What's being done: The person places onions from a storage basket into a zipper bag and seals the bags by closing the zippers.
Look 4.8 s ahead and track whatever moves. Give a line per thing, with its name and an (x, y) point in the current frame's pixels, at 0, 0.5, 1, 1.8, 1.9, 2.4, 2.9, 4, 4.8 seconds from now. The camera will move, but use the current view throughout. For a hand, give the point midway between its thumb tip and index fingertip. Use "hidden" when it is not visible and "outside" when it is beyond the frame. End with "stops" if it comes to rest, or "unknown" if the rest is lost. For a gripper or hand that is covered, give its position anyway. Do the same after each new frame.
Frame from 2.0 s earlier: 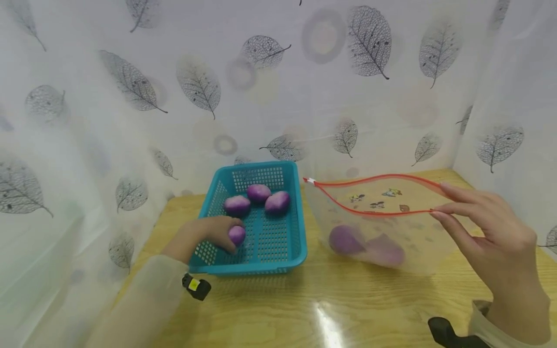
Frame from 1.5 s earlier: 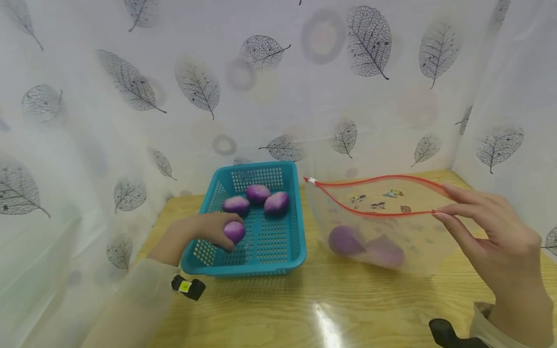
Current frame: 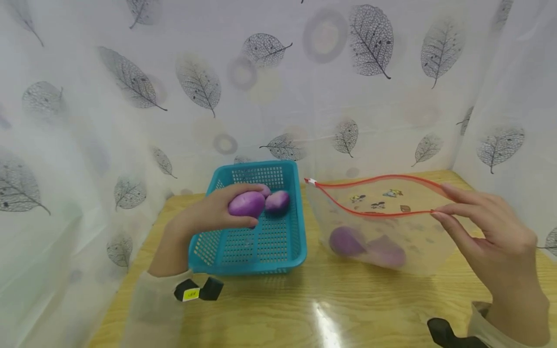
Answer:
purple onion: (246, 205) (258, 198) (285, 177) (362, 172) (371, 173) (389, 187) (383, 200) (374, 234) (374, 234)
translucent bag with red zipper: (383, 222) (382, 223) (383, 223) (387, 223) (386, 223) (387, 225) (386, 224) (393, 222) (397, 223)
left hand: (261, 207) (272, 196) (294, 169) (376, 168) (386, 170) (401, 186) (396, 185) (376, 222) (376, 233)
right hand: (440, 214) (438, 213) (437, 213) (442, 213) (441, 211) (442, 211) (440, 209) (463, 194) (442, 198)

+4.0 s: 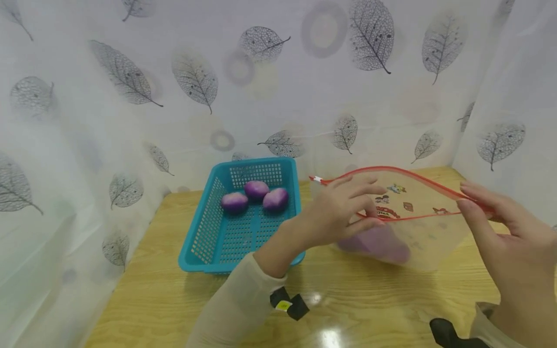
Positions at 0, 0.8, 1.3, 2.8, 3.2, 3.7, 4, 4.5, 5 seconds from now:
translucent bag with red zipper: (393, 220) (398, 221) (398, 221) (388, 211) stops
left hand: (376, 221) (376, 232) (375, 228) (298, 192) (269, 182) (240, 168) (235, 163) (237, 175) (243, 193)
right hand: (466, 192) (443, 196) (416, 192) (411, 162) stops

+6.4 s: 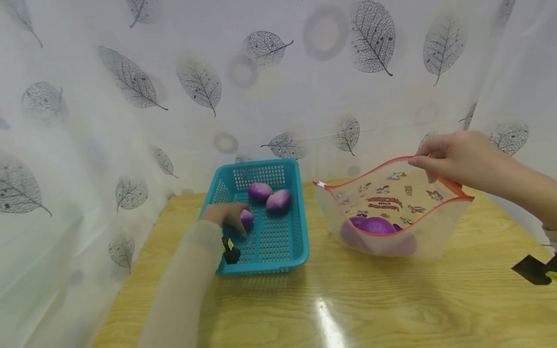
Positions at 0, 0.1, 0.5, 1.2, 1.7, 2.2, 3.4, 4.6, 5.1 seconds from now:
purple onion: (244, 219) (244, 218) (251, 212) (250, 210) (256, 207) (278, 197) (377, 193) (361, 228) (361, 228)
left hand: (248, 224) (248, 224) (254, 219) (256, 217) (267, 212) (288, 201) (384, 196) (395, 206) (358, 183)

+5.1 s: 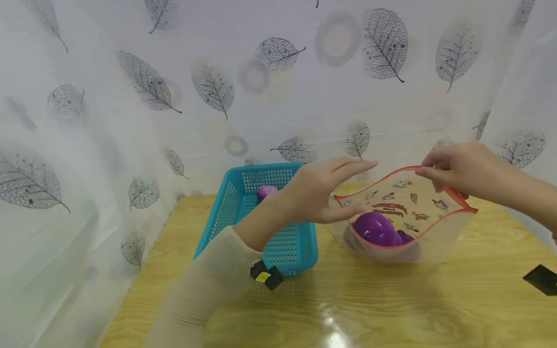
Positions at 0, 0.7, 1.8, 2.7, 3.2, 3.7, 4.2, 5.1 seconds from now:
purple onion: (288, 205) (288, 205) (289, 203) (289, 219) (280, 221) (279, 216) (267, 204) (258, 201)
left hand: (370, 188) (324, 168) (295, 203) (294, 224) (286, 227) (286, 222) (275, 204) (267, 199)

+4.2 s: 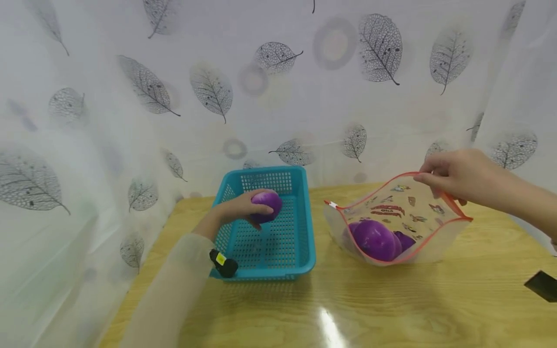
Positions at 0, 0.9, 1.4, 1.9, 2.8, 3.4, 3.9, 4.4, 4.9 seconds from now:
purple onion: (265, 206) (257, 202) (268, 210) (282, 209) (324, 200) (380, 198) (410, 208) (404, 220) (407, 226)
left hand: (274, 205) (266, 201) (280, 211) (293, 214) (338, 204) (395, 202) (422, 212) (423, 211) (416, 201)

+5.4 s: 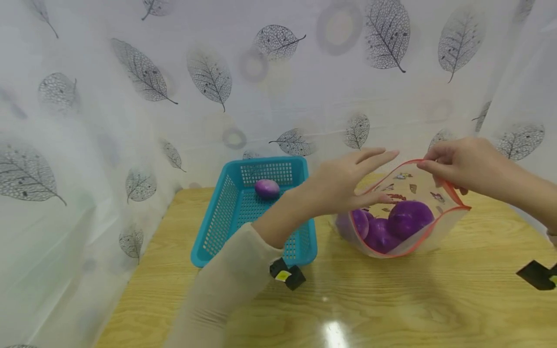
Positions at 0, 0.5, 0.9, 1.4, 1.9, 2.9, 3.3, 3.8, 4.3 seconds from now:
purple onion: (266, 189) (266, 189) (266, 189) (266, 189) (266, 189) (273, 189) (273, 191) (268, 203) (269, 204)
left hand: (393, 177) (358, 154) (338, 146) (312, 147) (286, 164) (278, 192) (276, 195) (275, 210) (274, 209)

